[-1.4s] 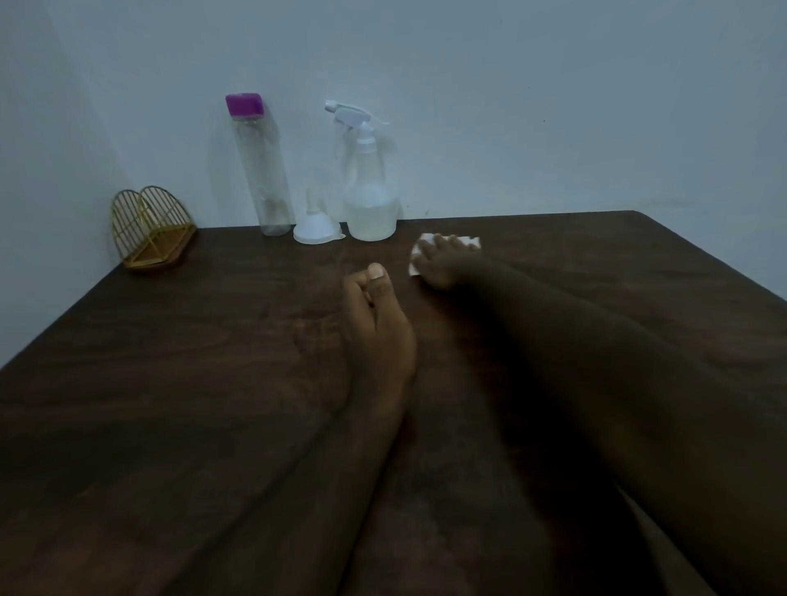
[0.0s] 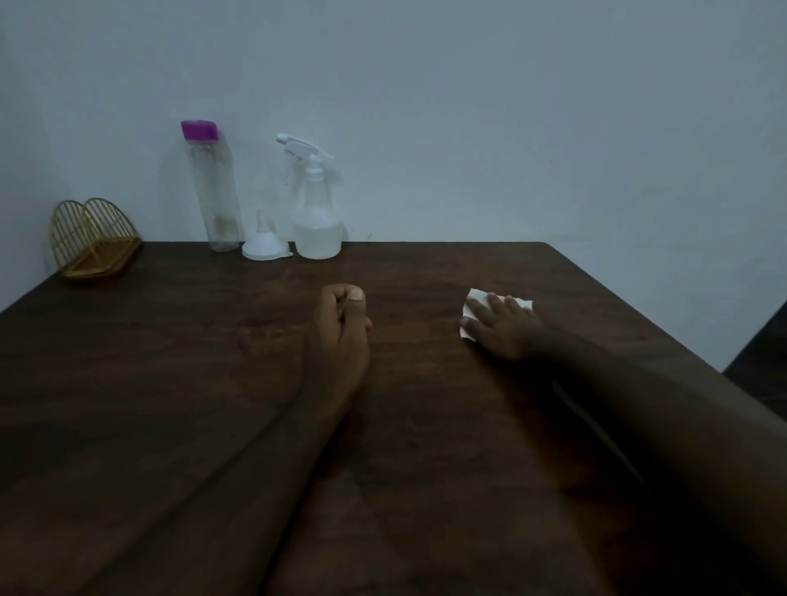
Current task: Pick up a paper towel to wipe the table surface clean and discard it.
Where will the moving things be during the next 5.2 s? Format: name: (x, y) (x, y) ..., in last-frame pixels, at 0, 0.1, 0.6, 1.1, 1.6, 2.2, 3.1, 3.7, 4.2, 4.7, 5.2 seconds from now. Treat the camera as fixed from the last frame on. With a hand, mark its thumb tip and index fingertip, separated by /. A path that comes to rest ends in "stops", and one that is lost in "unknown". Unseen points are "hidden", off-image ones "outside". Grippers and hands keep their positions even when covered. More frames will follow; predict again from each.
white paper towel: (494, 312) (465, 324) (547, 375) (388, 321) (527, 296) (415, 418) (307, 393) (494, 336) (453, 432) (375, 333) (645, 446)
left hand: (356, 288)/(365, 293) (351, 287)/(360, 290) (390, 297)/(395, 302) (381, 287)/(370, 259) (314, 282)/(309, 271) (330, 294)/(333, 293) (158, 307)/(180, 308) (369, 336)/(356, 315) (312, 300)/(321, 304) (313, 308)/(317, 305) (334, 304)/(341, 312)
right hand: (460, 318)/(472, 300) (430, 339)/(436, 311) (503, 400)/(502, 371) (343, 382)/(338, 338) (496, 302)/(504, 287) (397, 447)/(392, 386) (264, 427)/(269, 374) (454, 351)/(467, 318) (413, 487)/(407, 432) (348, 356)/(354, 322) (592, 455)/(611, 418)

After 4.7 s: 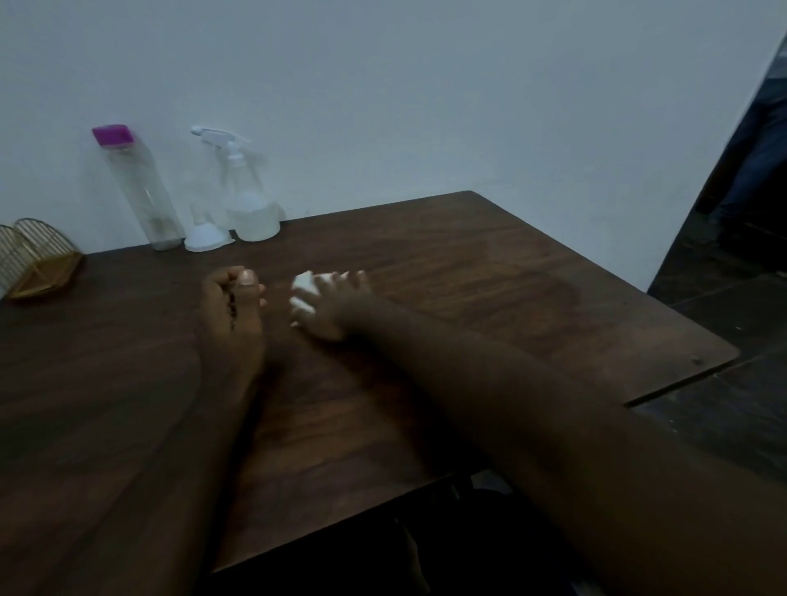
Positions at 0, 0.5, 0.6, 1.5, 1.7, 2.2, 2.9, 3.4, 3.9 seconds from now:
white paper towel: (317, 292) (539, 334) (471, 347) (529, 439) (558, 538) (616, 548) (631, 552) (617, 525) (604, 481)
left hand: (245, 272)/(251, 271) (261, 264)/(272, 273) (268, 267)/(276, 275) (444, 365)/(437, 347) (531, 489)/(522, 437) (552, 500)/(556, 524) (599, 534)/(605, 514) (596, 520)/(584, 501) (608, 503)/(586, 488)
right hand: (295, 315)/(298, 288) (497, 347)/(519, 321) (424, 375)/(444, 348) (531, 449)/(494, 413) (596, 481)/(523, 488) (658, 501)/(586, 511) (655, 559)/(641, 538) (637, 526)/(638, 523) (602, 459)/(600, 457)

